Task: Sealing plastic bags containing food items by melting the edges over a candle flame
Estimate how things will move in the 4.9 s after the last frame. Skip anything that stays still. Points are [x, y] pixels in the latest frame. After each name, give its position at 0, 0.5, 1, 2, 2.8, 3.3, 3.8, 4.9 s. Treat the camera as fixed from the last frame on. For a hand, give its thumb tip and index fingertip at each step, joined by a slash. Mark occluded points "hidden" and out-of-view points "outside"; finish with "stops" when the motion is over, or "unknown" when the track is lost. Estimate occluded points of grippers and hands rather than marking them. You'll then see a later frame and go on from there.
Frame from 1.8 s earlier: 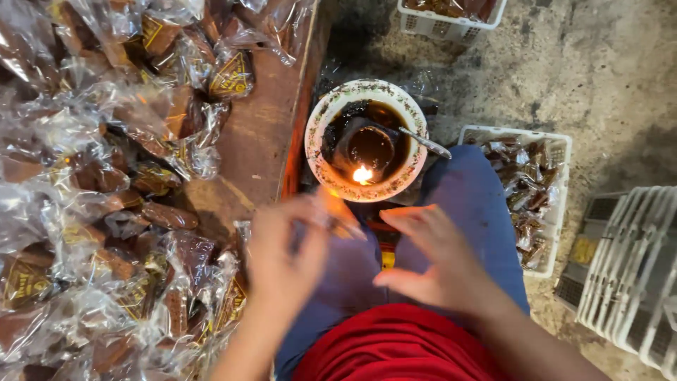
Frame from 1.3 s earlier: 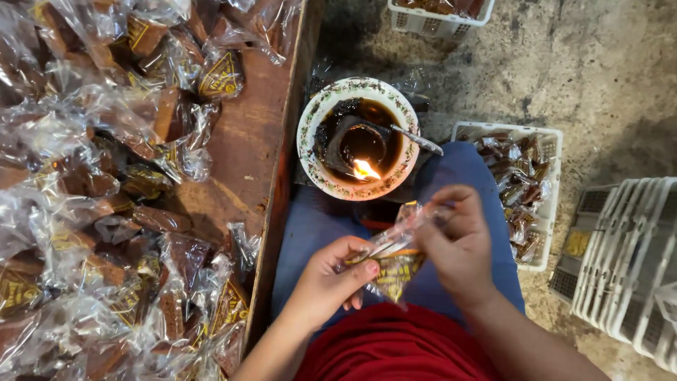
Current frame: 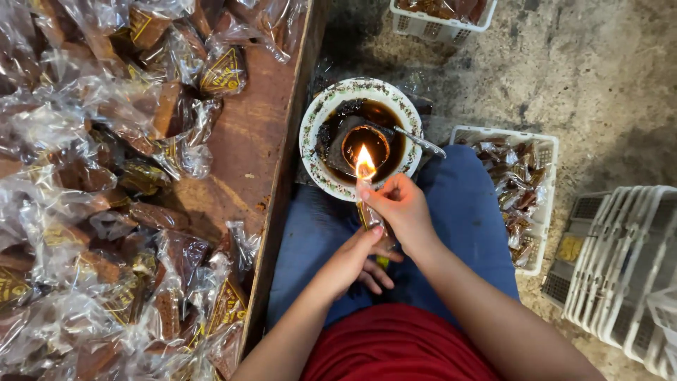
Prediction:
brown food wedge in clear plastic bag: [373, 220] [374, 243] [522, 207] hidden hidden hidden hidden hidden
brown food wedge in clear plastic bag: [166, 109] [166, 109] [166, 109] [415, 233] [387, 270] [375, 245] [394, 221] [411, 241]
left hand: [380, 228]/[382, 230] [357, 251]/[370, 204] [155, 127]/[57, 99] [285, 209]/[286, 189] [375, 256]/[381, 263] [381, 242]/[393, 244] [340, 207]/[347, 198] [374, 256]/[393, 223]
right hand: [361, 193]/[379, 194] [371, 217]/[383, 210] [536, 226]/[557, 206] [389, 287]/[391, 268] [397, 278]/[396, 253] [388, 259]/[409, 190] [391, 210]/[389, 202] [402, 272]/[407, 208]

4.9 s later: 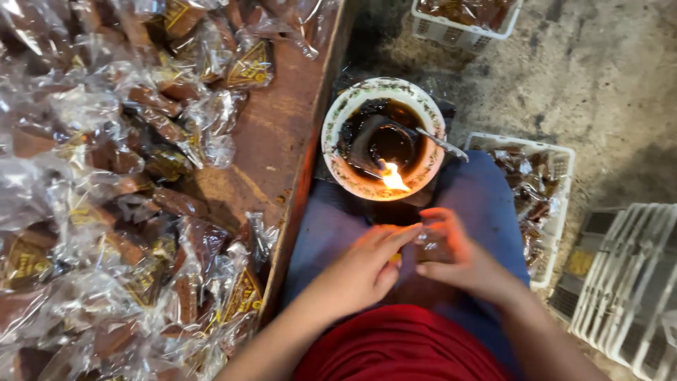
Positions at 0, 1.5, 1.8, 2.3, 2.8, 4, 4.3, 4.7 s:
brown food wedge in clear plastic bag: hidden [419, 244] [409, 230] [393, 248] [387, 223] hidden hidden hidden
brown food wedge in clear plastic bag: [217, 119] [217, 119] [217, 119] [217, 119] [217, 119] [251, 120] [435, 243] [433, 250]
left hand: [393, 256]/[415, 225] [395, 266]/[386, 265] [388, 242]/[376, 215] [406, 260]/[401, 252] [376, 234]/[357, 208] [269, 121]/[265, 133] [415, 236]/[405, 237] [400, 240]/[392, 245]
right hand: [418, 275]/[426, 212] [431, 260]/[438, 220] [440, 248]/[437, 255] [391, 263]/[399, 247] [390, 192]/[386, 198] [549, 233]/[566, 219] [415, 230]/[434, 213] [452, 215]/[458, 197]

